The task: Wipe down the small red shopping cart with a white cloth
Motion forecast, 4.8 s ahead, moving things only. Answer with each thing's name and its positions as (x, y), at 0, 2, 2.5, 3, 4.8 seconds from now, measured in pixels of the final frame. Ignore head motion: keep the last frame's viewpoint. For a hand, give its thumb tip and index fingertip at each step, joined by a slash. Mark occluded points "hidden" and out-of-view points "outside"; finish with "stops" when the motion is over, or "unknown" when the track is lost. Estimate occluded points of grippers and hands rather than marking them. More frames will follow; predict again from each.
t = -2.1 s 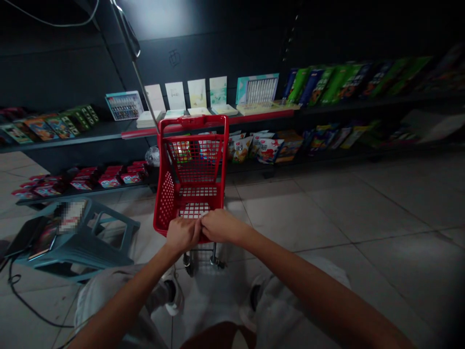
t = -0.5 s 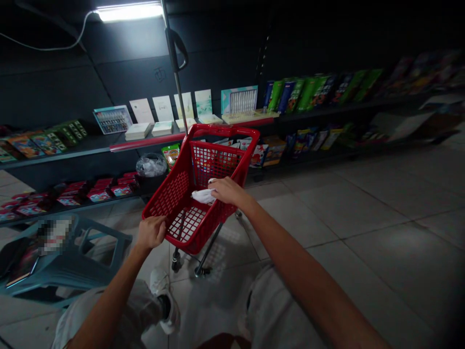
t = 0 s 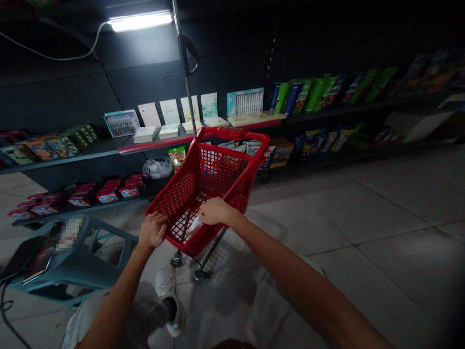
small red shopping cart: (209, 190) (215, 190) (210, 189) (211, 185) (210, 180)
white cloth: (195, 224) (217, 201) (250, 152) (258, 173) (254, 177)
left hand: (167, 224)/(169, 228) (167, 223)/(172, 226) (165, 220)/(171, 220) (212, 227)/(206, 231) (207, 216)/(204, 218)
right hand: (201, 213)/(204, 215) (215, 200)/(216, 196) (255, 166)/(252, 153) (250, 179)/(254, 173) (250, 180)/(254, 178)

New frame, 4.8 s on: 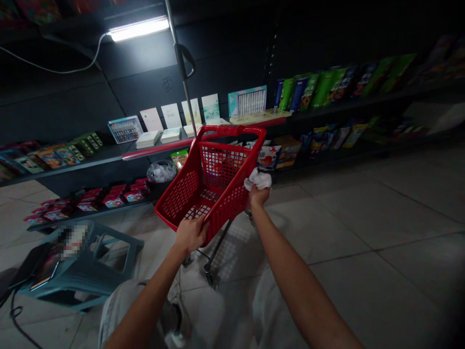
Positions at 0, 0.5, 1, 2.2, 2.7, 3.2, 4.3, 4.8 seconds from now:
white cloth: (258, 180) (249, 183) (234, 198) (246, 198) (221, 217) (203, 236) (250, 189) (226, 214)
left hand: (208, 223)/(205, 225) (209, 221)/(204, 225) (210, 219)/(204, 224) (206, 224)/(198, 230) (203, 221)/(196, 228) (201, 220)/(194, 227) (195, 223)/(190, 232) (195, 221)/(190, 231)
right hand: (254, 184)/(258, 181) (242, 185)/(246, 182) (224, 206)/(226, 204) (242, 195)/(245, 194) (213, 220)/(216, 215) (197, 244)/(196, 236) (246, 193)/(248, 187) unknown

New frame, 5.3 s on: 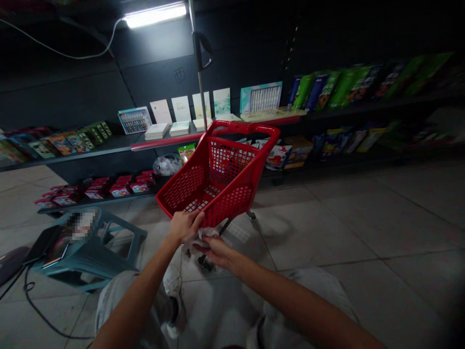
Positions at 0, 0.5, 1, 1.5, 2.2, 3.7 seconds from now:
white cloth: (203, 238) (210, 228) (218, 217) (266, 174) (237, 187) (233, 215)
left hand: (203, 214)/(197, 223) (210, 219)/(202, 222) (209, 218)/(200, 224) (202, 221)/(191, 228) (202, 207)/(198, 207) (198, 208)/(196, 208)

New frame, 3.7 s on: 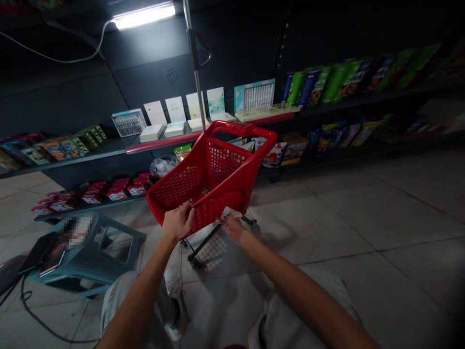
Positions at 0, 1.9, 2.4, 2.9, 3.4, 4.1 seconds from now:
small red shopping cart: (212, 178) (199, 186) (200, 186) (204, 184) (200, 184) (192, 188)
white cloth: (230, 214) hidden hidden (259, 182) (255, 186) (240, 172)
left hand: (193, 210)/(192, 209) (177, 211)/(176, 211) (175, 207)/(174, 211) (172, 199)/(171, 207) (200, 198)/(199, 189) (186, 194)/(188, 198)

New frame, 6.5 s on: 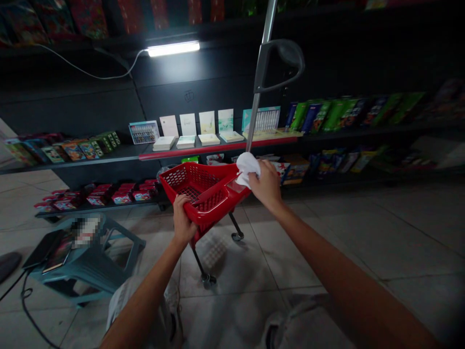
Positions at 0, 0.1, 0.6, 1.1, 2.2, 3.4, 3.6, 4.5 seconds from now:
small red shopping cart: (209, 192) (210, 192) (212, 189) (217, 191) (218, 190) (213, 196) (204, 195) (198, 193)
white cloth: (246, 168) (238, 180) (214, 198) (272, 168) (247, 169) (250, 176) (247, 177) hidden
left hand: (197, 213)/(191, 200) (197, 212)/(191, 200) (198, 212)/(189, 193) (196, 210)/(190, 193) (210, 220)/(199, 195) (177, 199)/(177, 209) (162, 197)/(168, 201) (206, 206)/(208, 211)
right hand: (253, 173)/(250, 164) (243, 182)/(238, 173) (219, 202)/(213, 189) (278, 172)/(278, 163) (244, 178)/(242, 173) (250, 182)/(248, 179) (249, 184)/(247, 180) unknown

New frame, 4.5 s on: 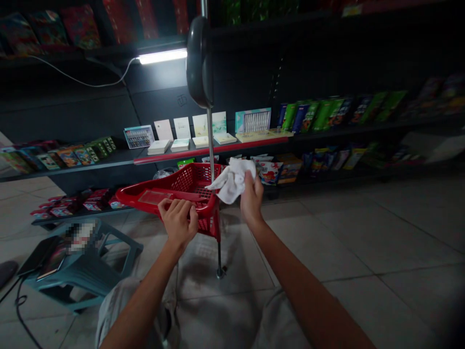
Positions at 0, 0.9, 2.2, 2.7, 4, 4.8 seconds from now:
small red shopping cart: (185, 195) (189, 200) (192, 200) (196, 198) (197, 192) (202, 196)
white cloth: hidden (188, 192) (205, 197) (249, 187) (167, 229) (257, 196)
left hand: (192, 207)/(195, 212) (153, 211)/(164, 214) (184, 211)/(187, 203) (189, 207)/(189, 200) (203, 200)/(198, 200) (199, 202)/(199, 199)

